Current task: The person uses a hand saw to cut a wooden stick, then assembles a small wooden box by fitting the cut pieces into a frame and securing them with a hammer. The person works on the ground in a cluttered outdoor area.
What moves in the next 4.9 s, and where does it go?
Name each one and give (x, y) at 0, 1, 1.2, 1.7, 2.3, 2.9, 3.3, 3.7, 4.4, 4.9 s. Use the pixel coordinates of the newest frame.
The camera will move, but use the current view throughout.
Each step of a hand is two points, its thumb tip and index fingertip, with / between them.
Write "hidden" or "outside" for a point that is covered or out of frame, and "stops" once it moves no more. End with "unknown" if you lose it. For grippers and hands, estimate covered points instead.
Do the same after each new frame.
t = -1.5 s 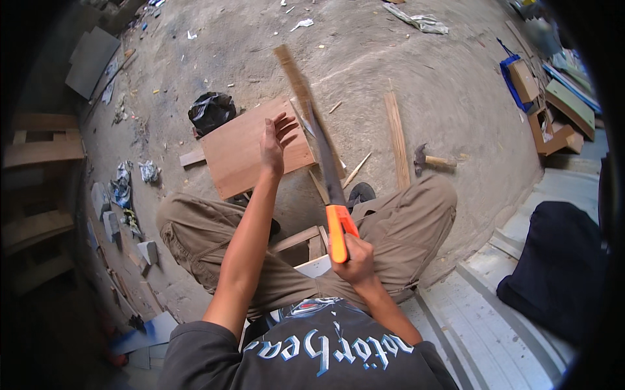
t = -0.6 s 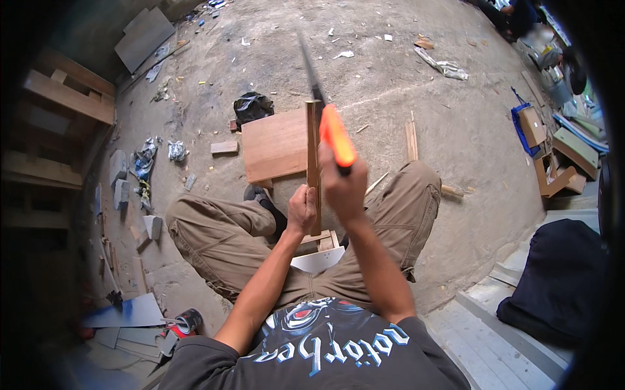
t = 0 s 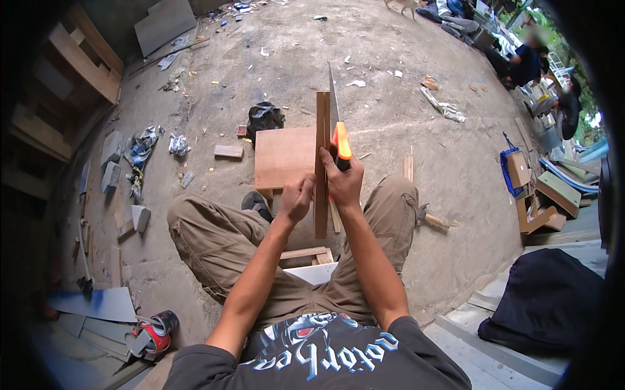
hand saw with orange handle: (337, 122) (308, 127) (298, 138) (307, 154) (305, 154) (328, 160) (328, 154) (318, 161) (323, 158) (322, 157)
pair of short wooden sticks: (322, 164) (306, 171) (297, 178) (292, 194) (297, 192) (276, 183) (275, 177) stops
left hand: (313, 178)/(317, 186) (301, 150)/(301, 148) (288, 151)/(287, 150) (278, 161)/(283, 162) (281, 166)/(288, 165) (235, 166)/(241, 168) (243, 166)/(245, 167) (243, 163)/(245, 163) (241, 163)/(245, 163) (240, 168)/(248, 165)
right hand: (324, 152)/(327, 146) (306, 161)/(308, 156) (306, 165)/(308, 162) (310, 178)/(309, 176) (314, 181)/(315, 175) (335, 175)/(334, 172) (331, 179)/(333, 172) (325, 185)/(327, 179) stops

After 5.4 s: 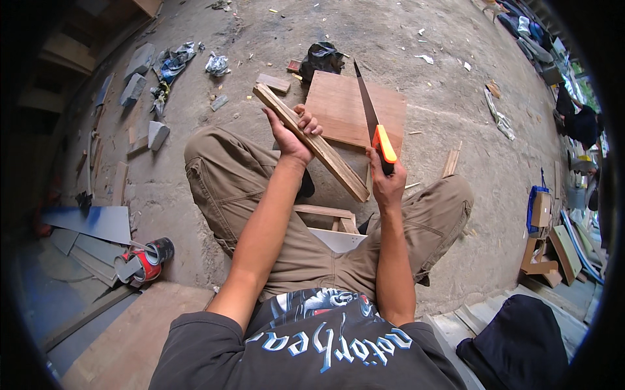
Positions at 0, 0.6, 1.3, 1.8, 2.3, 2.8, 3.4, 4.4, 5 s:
hand saw with orange handle: (373, 122) (345, 127) (344, 131) (336, 131) (393, 130) (422, 148) (414, 156) (419, 128) (419, 128)
pair of short wooden sticks: (312, 141) (309, 143) (319, 144) (325, 143) (376, 131) (408, 139) stops
small wooden stool with plywood top: (353, 110) (353, 110) (353, 110) (353, 110) (353, 110) (353, 110) (353, 110) (356, 123) (348, 133)
left hand: (262, 108)/(299, 112) (261, 106)/(296, 117) (304, 108)/(300, 107) (326, 112)/(314, 107) (353, 136)/(353, 140) (359, 156)/(354, 155) (364, 138)/(362, 116) (358, 150)/(353, 126) (294, 118)/(293, 133)
right hand: (373, 152)/(375, 147) (349, 161)/(353, 154) (355, 155)/(355, 151) (343, 161)/(345, 155) (378, 152)/(386, 147) (409, 169)/(415, 163) (396, 185)/(401, 177) (402, 139)/(398, 150) (395, 142)/(392, 149)

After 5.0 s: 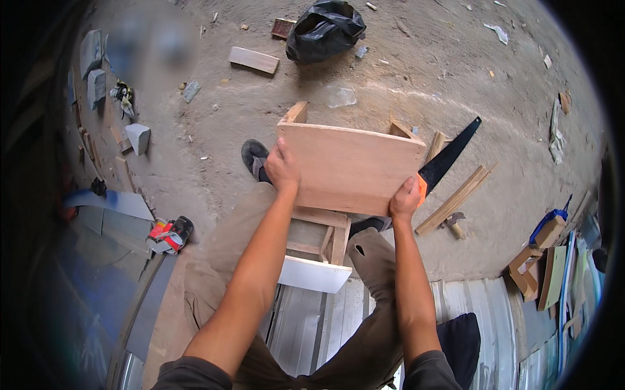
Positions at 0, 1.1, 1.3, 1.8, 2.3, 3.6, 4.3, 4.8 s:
small wooden stool with plywood top: (350, 170) (360, 158) stops
left hand: (282, 138)/(285, 146) (259, 191)/(264, 183) (151, 232)/(167, 221) (70, 261)/(76, 251) unknown
right hand: (410, 177)/(407, 172) (330, 208)/(348, 193) (275, 266)/(299, 244) unknown

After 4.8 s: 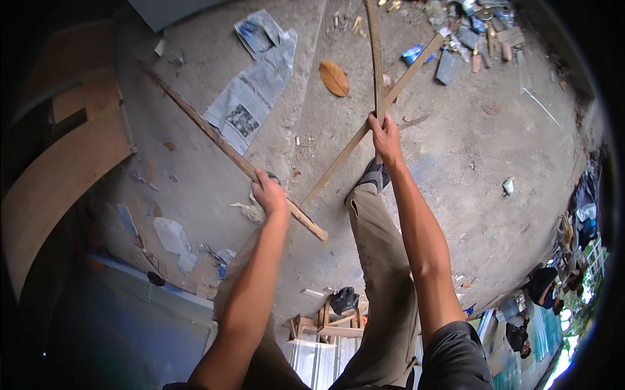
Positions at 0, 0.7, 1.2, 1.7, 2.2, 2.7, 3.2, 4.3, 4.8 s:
long dark wooden stick: (234, 156) hidden outside outside (250, 370) (238, 342) (234, 301) (254, 261) (254, 261)
light plywood strip: (377, 73) outside outside outside outside (225, 376) (229, 348) (245, 323) (278, 358)
long thin light wooden stick: (374, 119) outside outside outside outside (228, 380) (236, 348) (252, 311) (252, 311)
left hand: (257, 167)/(267, 175) outside/(178, 377) outside outside outside outside/(259, 386) (265, 352)/(269, 350) (270, 325)/(270, 320) (268, 362)/(268, 358)
right hand: (370, 116)/(371, 116) outside outside outside outside (234, 381)/(235, 378) (242, 352)/(240, 346) (246, 326)/(249, 321) (259, 363)/(259, 357)

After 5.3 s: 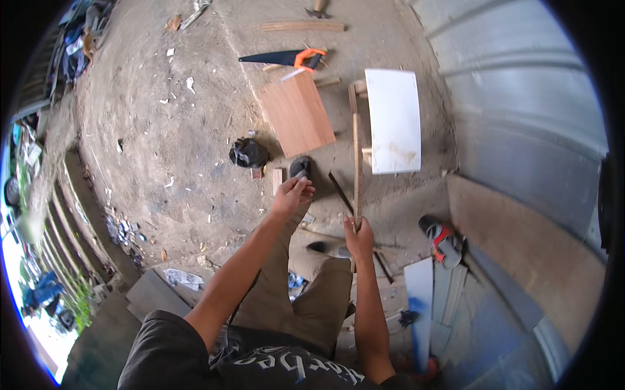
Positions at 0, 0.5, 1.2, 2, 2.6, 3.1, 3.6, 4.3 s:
small wooden stool with plywood top: (297, 114) (297, 114) (287, 105) (247, 108) (271, 78) (284, 84) (274, 83) (298, 89)
light plywood strip: (357, 175) (343, 108) (315, 83) (264, 78) (288, 27) (318, 27) (315, 10) (339, 24)
left hand: (303, 177)/(309, 185) (266, 162)/(273, 166) (268, 127)/(273, 131) (209, 114)/(219, 111) (228, 112)/(233, 111) (248, 111)/(263, 107) (235, 120)/(244, 115) (268, 122)/(274, 122)
right hand: (348, 219)/(352, 224) (345, 130)/(354, 132) (317, 96)/(322, 100) (250, 78)/(254, 77) (298, 51)/(301, 48) (324, 53)/(322, 55) (320, 44)/(315, 45) (333, 49)/(331, 49)

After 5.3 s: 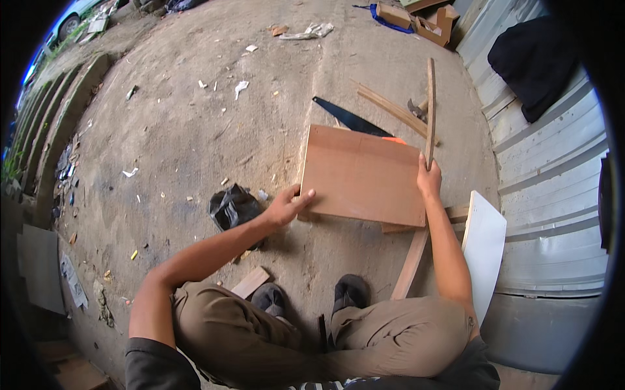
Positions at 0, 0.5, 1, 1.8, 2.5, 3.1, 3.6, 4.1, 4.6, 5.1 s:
small wooden stool with plywood top: (364, 176) (365, 176) (361, 174) (358, 157) (351, 168) (344, 143) (336, 132) (339, 129) (343, 134) (342, 139)
light plywood strip: (431, 122) (436, 140) (435, 134) (424, 126) (437, 159) (425, 163) (427, 149) stops
left hand: (313, 192)/(313, 196) (315, 207)/(315, 189) (319, 215)/(314, 193) (308, 141)/(307, 150) (297, 203)/(294, 189) (272, 143)/(275, 149) (278, 89)/(284, 106) (284, 91)/(287, 109) (285, 101)/(286, 114) (272, 126)/(277, 132)
right hand: (421, 153)/(422, 163) (424, 171)/(422, 179) (422, 171)/(420, 184) (416, 145)/(415, 152) (420, 173)/(425, 178) (404, 159)/(412, 149) (407, 146)/(417, 141) (410, 122)/(400, 125) (408, 132)/(385, 130) (428, 137)/(408, 138)

